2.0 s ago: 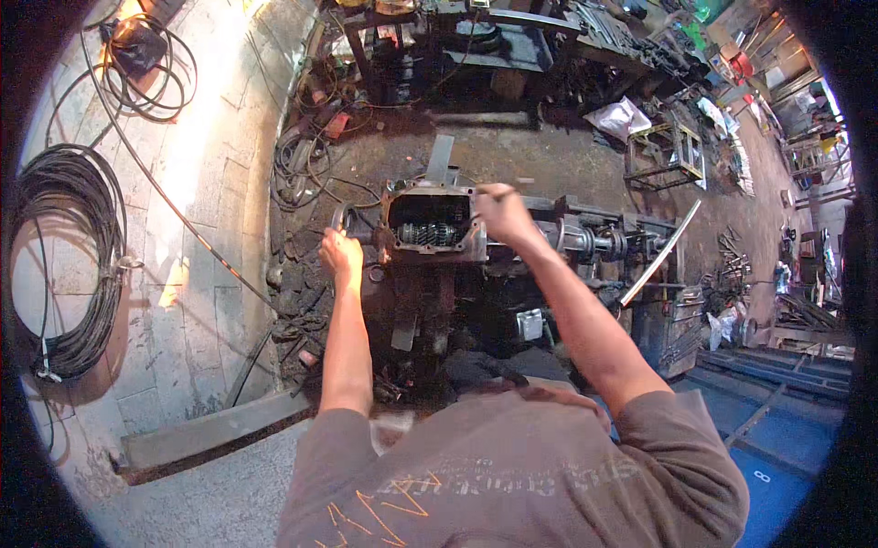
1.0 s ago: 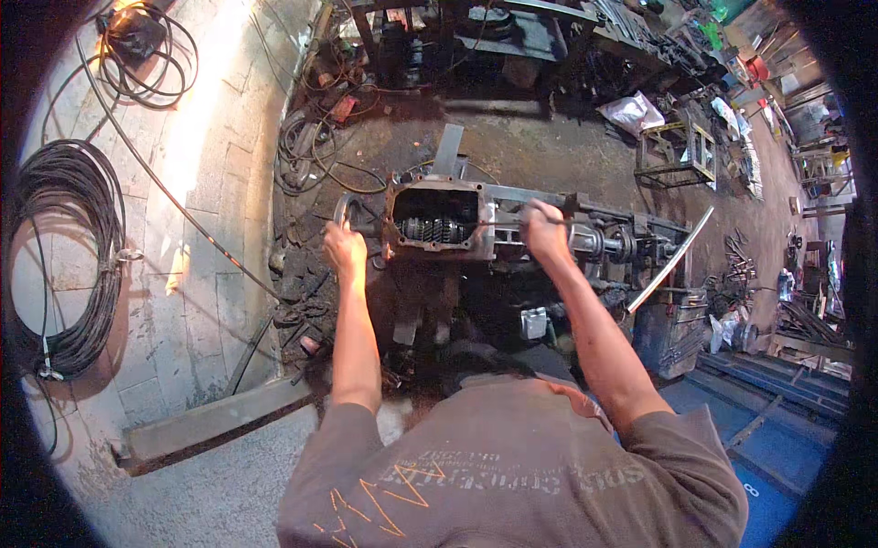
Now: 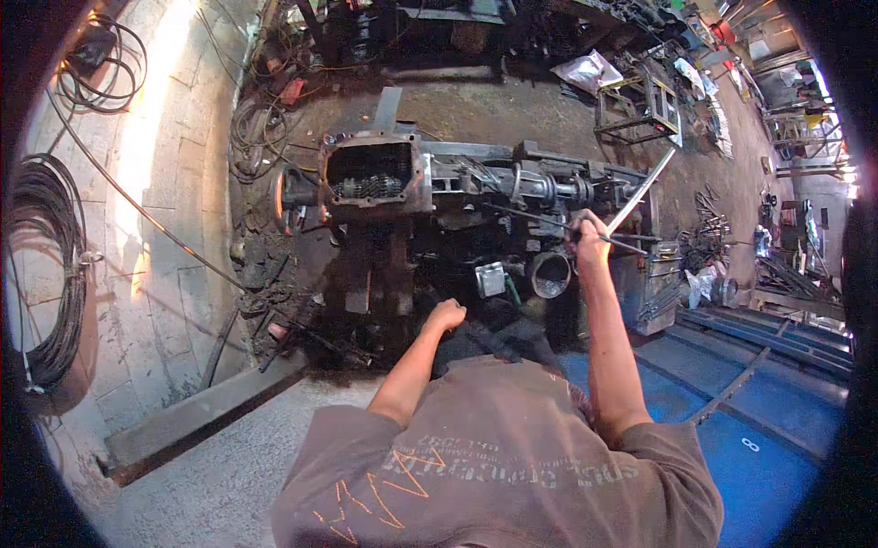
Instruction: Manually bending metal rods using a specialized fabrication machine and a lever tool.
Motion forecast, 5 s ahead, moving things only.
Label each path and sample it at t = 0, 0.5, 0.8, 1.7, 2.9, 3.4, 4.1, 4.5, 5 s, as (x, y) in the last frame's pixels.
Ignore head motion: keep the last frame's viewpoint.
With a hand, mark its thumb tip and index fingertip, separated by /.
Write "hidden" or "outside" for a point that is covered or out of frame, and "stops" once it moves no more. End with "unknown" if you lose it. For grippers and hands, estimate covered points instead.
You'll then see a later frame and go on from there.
thin dark metal poker rod: (562, 226) (511, 276) (538, 280) stops
dark rag: hidden hidden (522, 297) (556, 298) (651, 266) (655, 229) (673, 230) (709, 215) (675, 224)
left hand: (464, 305)/(460, 307) (516, 296)/(514, 294) (517, 294)/(511, 280) (539, 299)/(546, 288) (648, 247)/(667, 225) (651, 219)/(650, 198) (677, 219)/(666, 203) (702, 275)/(693, 234) (672, 258)/(658, 223)
right hand: (583, 222)/(578, 228) (498, 244)/(500, 242) (554, 287)/(556, 256) (576, 311)/(571, 283) (646, 268)/(663, 258) (662, 229)/(666, 215) (686, 231)/(681, 220) (695, 207)/(697, 200) (681, 225)/(680, 213)

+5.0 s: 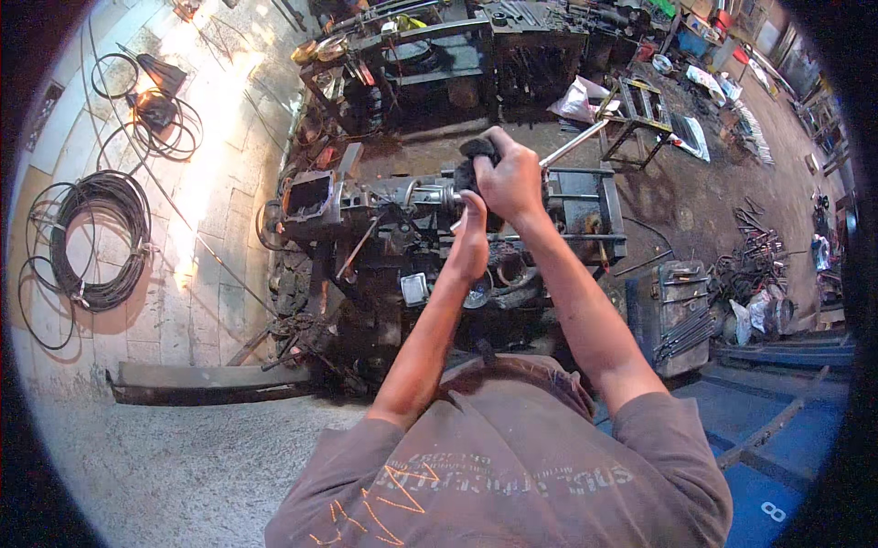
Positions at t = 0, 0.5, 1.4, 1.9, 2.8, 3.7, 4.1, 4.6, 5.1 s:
dark rag: (475, 162) (480, 154) (492, 176) (493, 165) (515, 197) (482, 215) (472, 217) (485, 226) (444, 303)
left hand: (453, 191)/(483, 174) (481, 199)/(483, 170) (515, 222)/(460, 158) (521, 247)/(468, 164) (502, 267)/(456, 187) (511, 291)/(460, 187) (520, 295)/(492, 201) (511, 310)/(486, 237) (401, 250)/(411, 243)
right hand: (480, 159)/(478, 148) (473, 161)/(479, 150) (487, 183)/(484, 170) (483, 172)/(484, 158) (515, 176)/(515, 171) (480, 208)/(479, 202) (477, 222)/(478, 210) (478, 226)/(477, 224) (442, 277)/(436, 267)

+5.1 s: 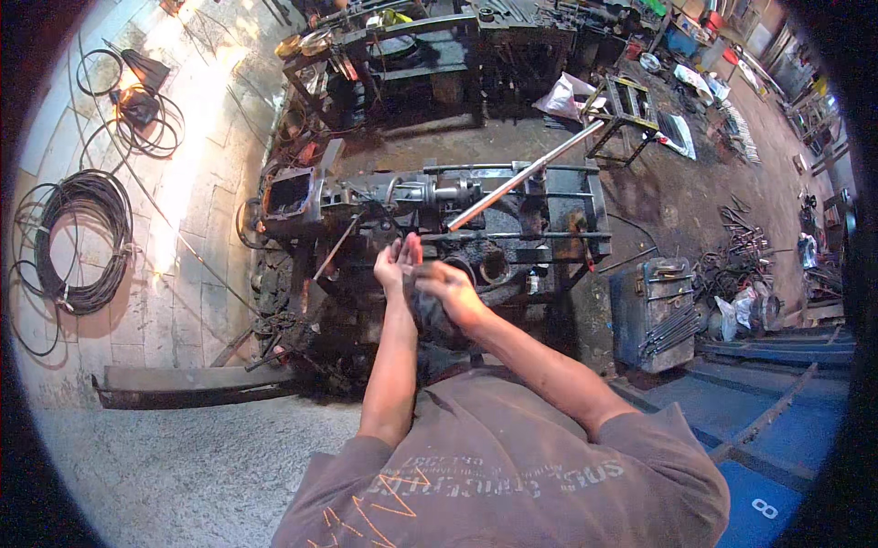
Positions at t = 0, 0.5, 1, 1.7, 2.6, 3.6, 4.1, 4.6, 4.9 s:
dark rag: (431, 301) (458, 292) (494, 300) (442, 257) (406, 260) hidden hidden hidden hidden
long steel lever bar: (527, 173) (527, 173) (527, 173) (527, 173) (527, 173) (556, 176) (600, 178) (594, 182) (614, 182)
left hand: (387, 246)/(398, 239) (409, 292)/(413, 299) (432, 310)/(430, 327) (428, 250)/(449, 241) (402, 256)/(403, 269) (439, 219)/(457, 229) (510, 217)/(533, 228) (523, 253)/(546, 258) (617, 294)/(631, 301)
right hand: (429, 274)/(423, 264) (471, 267)/(464, 261) (501, 276)/(491, 275) (481, 257)/(451, 251) (462, 285)/(452, 299) (598, 159)/(594, 155) (629, 158)/(626, 155) (601, 139)/(601, 135) (542, 116)/(535, 101)

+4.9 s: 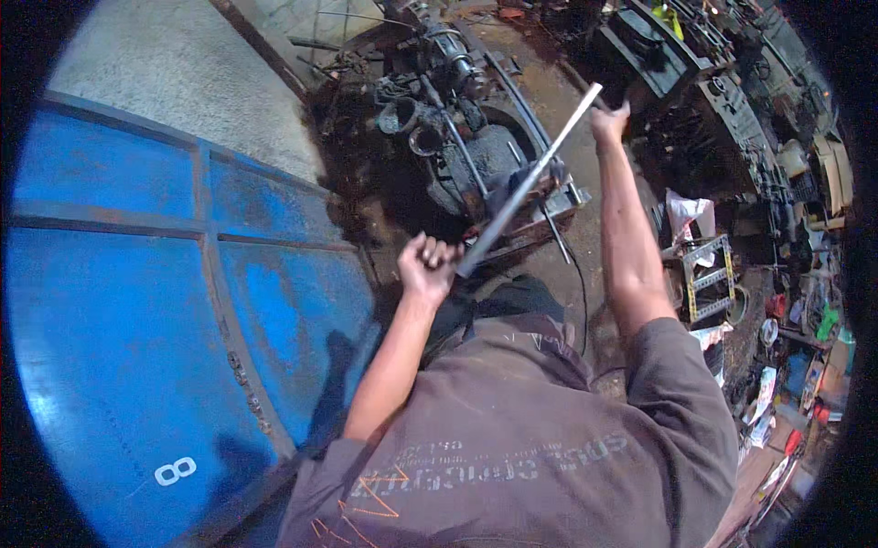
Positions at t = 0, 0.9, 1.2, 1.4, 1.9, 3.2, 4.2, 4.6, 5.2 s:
steel rod with threaded ends: (549, 223) (549, 223) (549, 223) (529, 203) (532, 211) (475, 291) (538, 443) (552, 453) (514, 415)
left hand: (407, 239)/(407, 260) (312, 226)/(314, 230) (354, 202)/(357, 207) (356, 207)/(360, 212) (371, 199)/(375, 204) (460, 137)/(492, 161) (664, 395)/(629, 441) (586, 389)/(569, 389) (510, 421)/(510, 412)
right hand: (575, 106)/(587, 95) (618, 314)/(611, 312) (534, 231)/(524, 227) (538, 210)/(525, 209) (533, 207)/(527, 209) (490, 318)/(492, 311) (522, 395)/(525, 390) (543, 405)/(542, 397) (503, 390)/(497, 387)

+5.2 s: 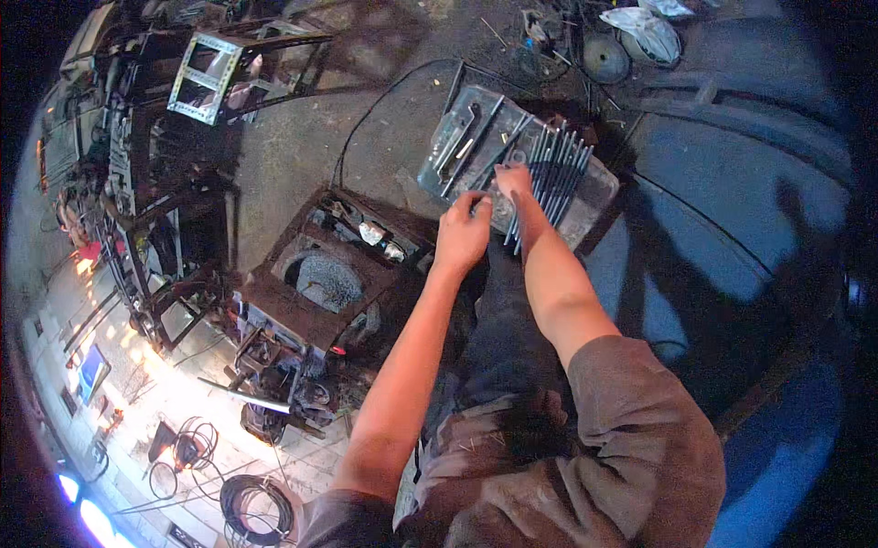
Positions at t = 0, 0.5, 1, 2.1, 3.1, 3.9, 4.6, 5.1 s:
long steel lever bar: (247, 397) (247, 397) (247, 397) (247, 397) (247, 397) (247, 390) (253, 384) (257, 381)
plain steel rod: hidden (527, 190) (528, 192) (282, 456) (292, 463) (277, 290) (299, 305) (298, 302)
left hand: (481, 201)/(476, 199) (490, 197)/(488, 195) (460, 216)/(464, 215) (257, 488)/(238, 465) (292, 469)/(288, 465) (246, 404)/(225, 394) (252, 403)/(227, 387) (252, 402)/(223, 385)
right hand: (491, 165)/(496, 170) (529, 190)/(534, 191) (523, 191)/(534, 194) (310, 459)/(286, 454) (259, 441)/(265, 441) (293, 275)/(304, 268) (308, 281)/(317, 276) (310, 276)/(320, 272)

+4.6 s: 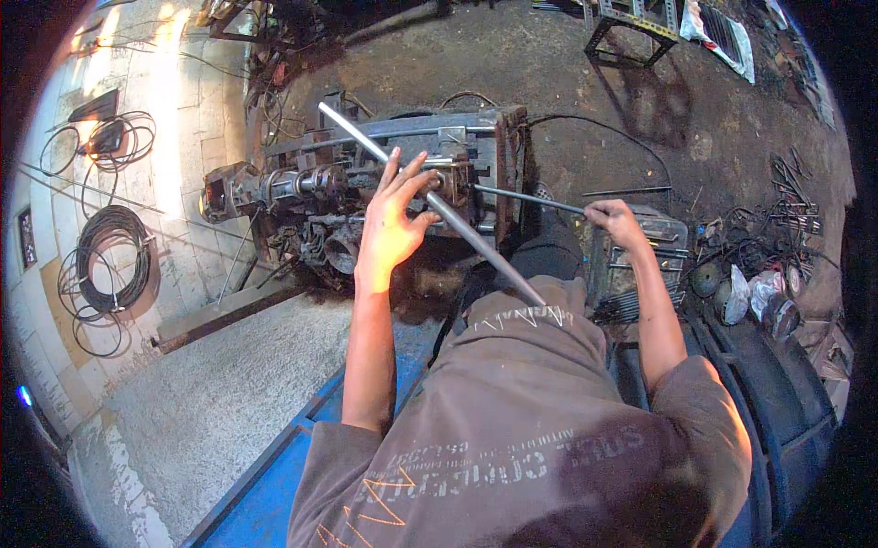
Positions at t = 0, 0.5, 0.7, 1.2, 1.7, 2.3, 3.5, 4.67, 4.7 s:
long steel lever bar: (428, 196) (427, 196) (429, 196) (427, 191) (445, 178) (452, 169) (455, 140) (445, 160) (449, 166)
plain steel rod: (535, 200) (536, 198) (534, 195) (519, 187) (491, 176) (500, 172) (474, 164) (490, 169) (491, 170)
left hand: (427, 218)/(433, 176) (426, 217)/(431, 167) (426, 215)/(429, 164) (404, 178)/(343, 146) (390, 102)/(373, 81) (419, 83)/(425, 45) (385, 333)/(381, 318) (422, 187)/(404, 198) (414, 188)/(407, 209)
right hand: (587, 214)/(586, 216) (593, 216)/(593, 219) (584, 210)/(584, 213) (556, 195)/(556, 194) (517, 179)/(519, 175) (523, 175)/(526, 175) (527, 163)/(531, 165) (521, 171)/(525, 169) (521, 170)/(525, 169)

